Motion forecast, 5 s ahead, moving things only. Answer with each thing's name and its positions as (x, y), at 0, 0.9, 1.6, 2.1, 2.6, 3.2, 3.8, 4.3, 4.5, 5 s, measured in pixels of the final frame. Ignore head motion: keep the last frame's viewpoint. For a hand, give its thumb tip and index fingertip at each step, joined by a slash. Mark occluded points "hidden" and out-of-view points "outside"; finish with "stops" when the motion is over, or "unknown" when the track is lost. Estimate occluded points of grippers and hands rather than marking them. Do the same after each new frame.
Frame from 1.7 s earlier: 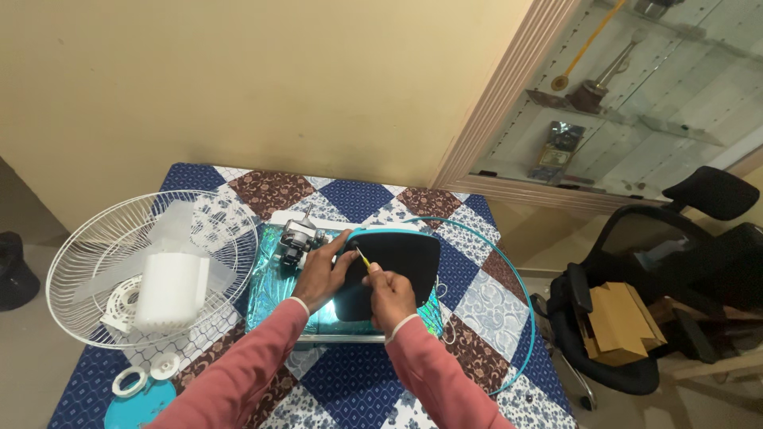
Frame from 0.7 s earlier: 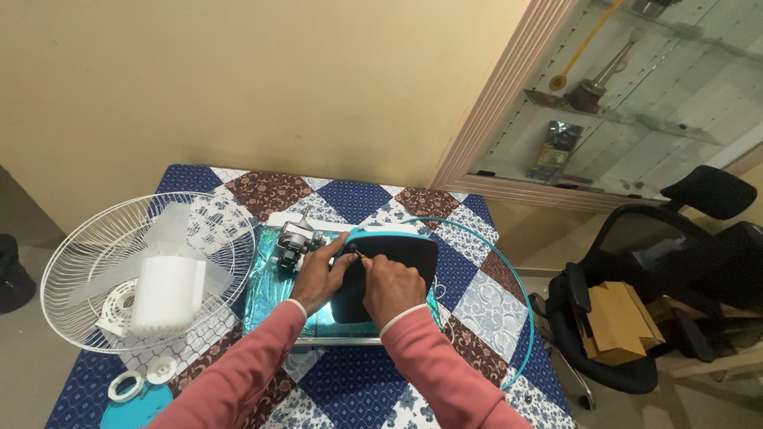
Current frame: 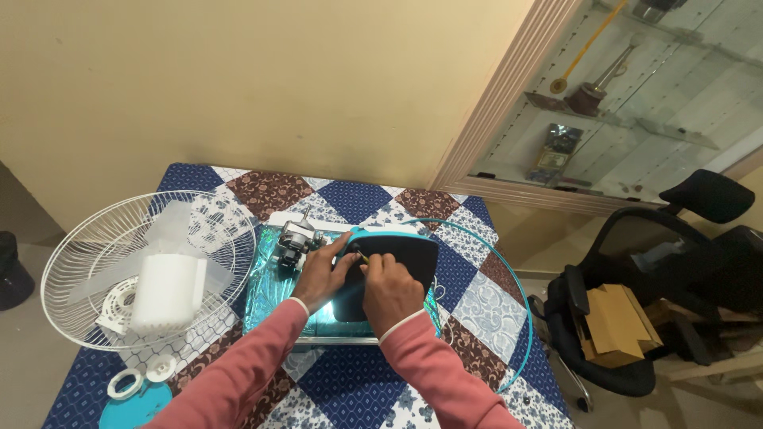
teal table fan body with black base: (384, 271) (383, 271) (380, 286) (383, 296) (378, 300) (360, 300) (338, 310) (351, 304) (360, 306) (363, 303)
yellow-handled screwdriver: (365, 259) (361, 261) (428, 317) (420, 319) (421, 322) stops
left hand: (354, 256)/(350, 232) (348, 256)/(346, 232) (351, 269)/(347, 248) (338, 289)/(338, 267) (328, 295)/(316, 279) (330, 333)/(292, 316) (307, 352)/(279, 335) (307, 345)/(293, 330) (310, 343)/(298, 323) (322, 344)/(320, 337)
right hand: (366, 267)/(376, 272) (369, 256)/(363, 276) (426, 322)/(427, 314) (420, 331)/(425, 309) (417, 333)/(423, 314) (528, 413)/(526, 393) (517, 421)/(511, 412) (446, 367)/(443, 361) (413, 366)/(409, 362) (356, 344)/(353, 333)

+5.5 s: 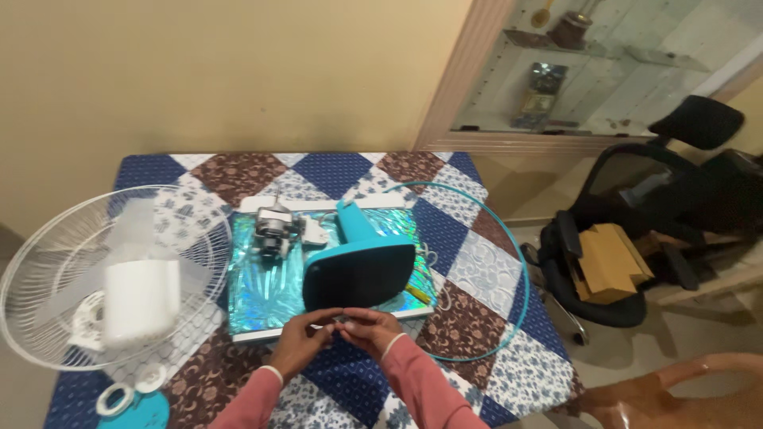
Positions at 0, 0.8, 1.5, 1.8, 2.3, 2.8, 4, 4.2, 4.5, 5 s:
small black rubber foot: (340, 319) (422, 341) hidden hidden hidden (460, 274) (378, 267) (374, 269) (369, 271) (360, 275)
small metal screw: hidden hidden hidden hidden (506, 323) (477, 275) (378, 275) (375, 276) (369, 278) (360, 281)
left hand: (331, 327)/(339, 311) (424, 346)/(428, 334) (501, 353)/(499, 346) (496, 357)/(491, 348) (492, 331)/(487, 323) (472, 284)/(472, 272) (371, 285)/(376, 271) (377, 291)/(383, 275) (381, 296)/(392, 277) (355, 288)/(355, 286)
right hand: (347, 324)/(342, 311) (432, 349)/(428, 345) (508, 365)/(506, 355) (503, 359)/(501, 354) (509, 324)/(509, 324) (479, 280)/(480, 276) (385, 283)/(383, 275) (386, 285)/(386, 277) (392, 283)/(395, 275) (375, 283)/(366, 270)

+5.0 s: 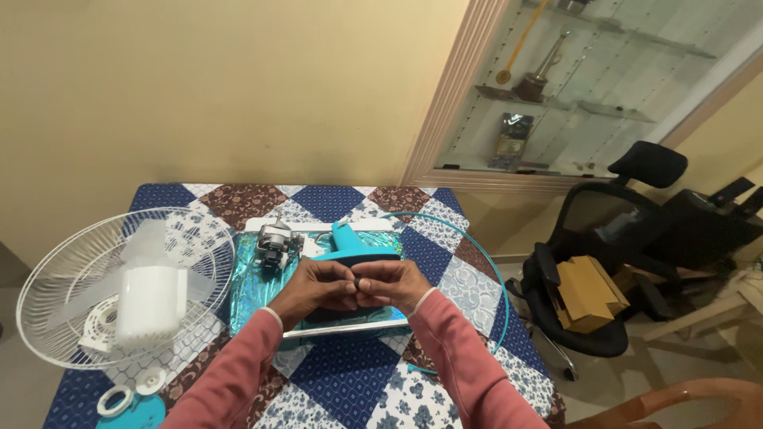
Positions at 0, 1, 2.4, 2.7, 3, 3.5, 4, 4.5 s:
teal table fan body with black base: (352, 265) (352, 265) (367, 245) stops
small black rubber foot: (355, 281) (327, 308) (352, 297) (349, 298) (345, 299) (341, 298) stops
small metal screw: (355, 280) (327, 306) (353, 298) (350, 299) (345, 300) hidden hidden hidden
left hand: (351, 285)/(351, 284) (326, 301)/(329, 311) (330, 261)/(332, 261) (324, 261)/(327, 262) (319, 261)/(326, 262) stops
right hand: (369, 282)/(361, 273) (333, 308)/(330, 299) (352, 300)/(353, 297) (353, 302)/(353, 297) (348, 305)/(348, 298) (342, 302)/(343, 297) (342, 292)/(343, 286) (338, 296)/(339, 292)

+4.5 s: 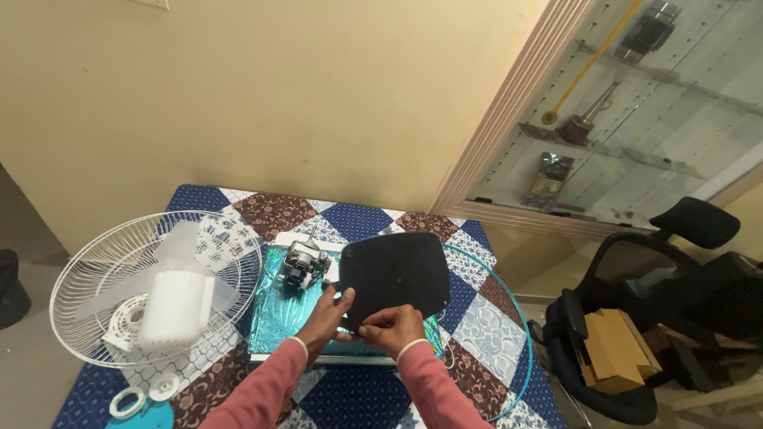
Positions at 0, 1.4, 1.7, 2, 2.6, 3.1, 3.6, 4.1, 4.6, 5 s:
yellow-handled screwdriver: hidden hidden (415, 340) (413, 339) (463, 317) (401, 332) (394, 335) (389, 333) (376, 328) (373, 332)
left hand: (349, 288)/(348, 286) (354, 286)/(353, 285) (349, 282)/(350, 279) (346, 280)/(346, 278) (350, 281)/(349, 280) (348, 280)/(356, 281) (348, 280)/(356, 284) (351, 284)/(354, 286) (362, 297)/(355, 289) (360, 295)/(354, 293)
right hand: (364, 328)/(365, 324) (390, 333)/(388, 333) (417, 344)/(420, 330) (419, 341)/(415, 330) (462, 325)/(462, 310) (397, 336)/(393, 321) (394, 342)/(392, 327) (392, 338)/(391, 328) (381, 331)/(388, 331) (378, 334)/(392, 343)

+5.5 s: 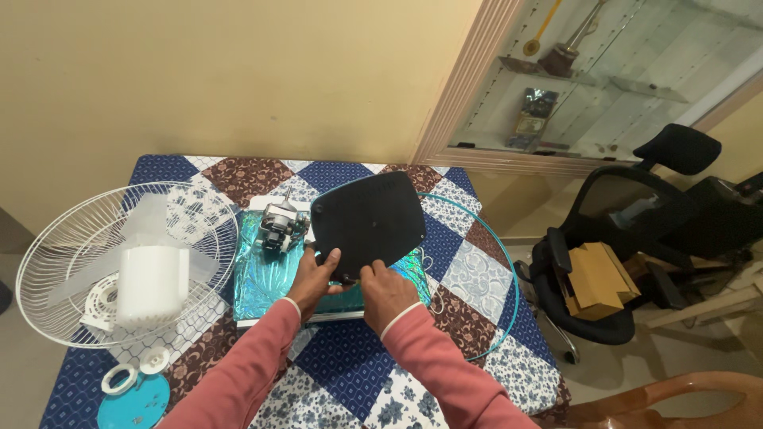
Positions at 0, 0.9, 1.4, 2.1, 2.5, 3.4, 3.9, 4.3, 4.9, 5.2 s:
right hand: (373, 288)/(371, 283) (372, 290)/(368, 288) (358, 290)/(374, 286) (359, 285)/(375, 296) (376, 298)/(370, 291) (359, 294)/(372, 295) (355, 294)/(365, 303) (364, 289)/(358, 305) (358, 296)/(365, 299) (357, 292)/(364, 305)

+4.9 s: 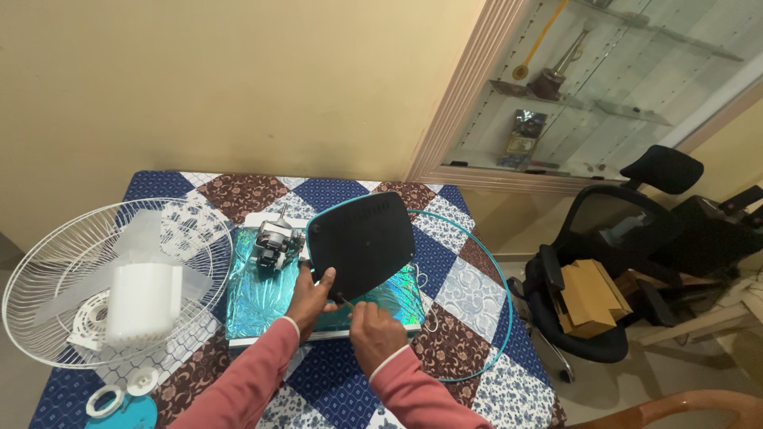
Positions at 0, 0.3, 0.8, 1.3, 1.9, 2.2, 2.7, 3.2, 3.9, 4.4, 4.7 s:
right hand: (354, 314)/(362, 317) (353, 310)/(361, 323) (353, 310)/(365, 314) (352, 317)/(361, 321) (356, 307)/(357, 324) (356, 317)/(365, 315) (351, 311)/(359, 320) (349, 318)/(363, 316) (351, 325)/(355, 322) (349, 313)/(350, 327) (351, 312)/(349, 332)

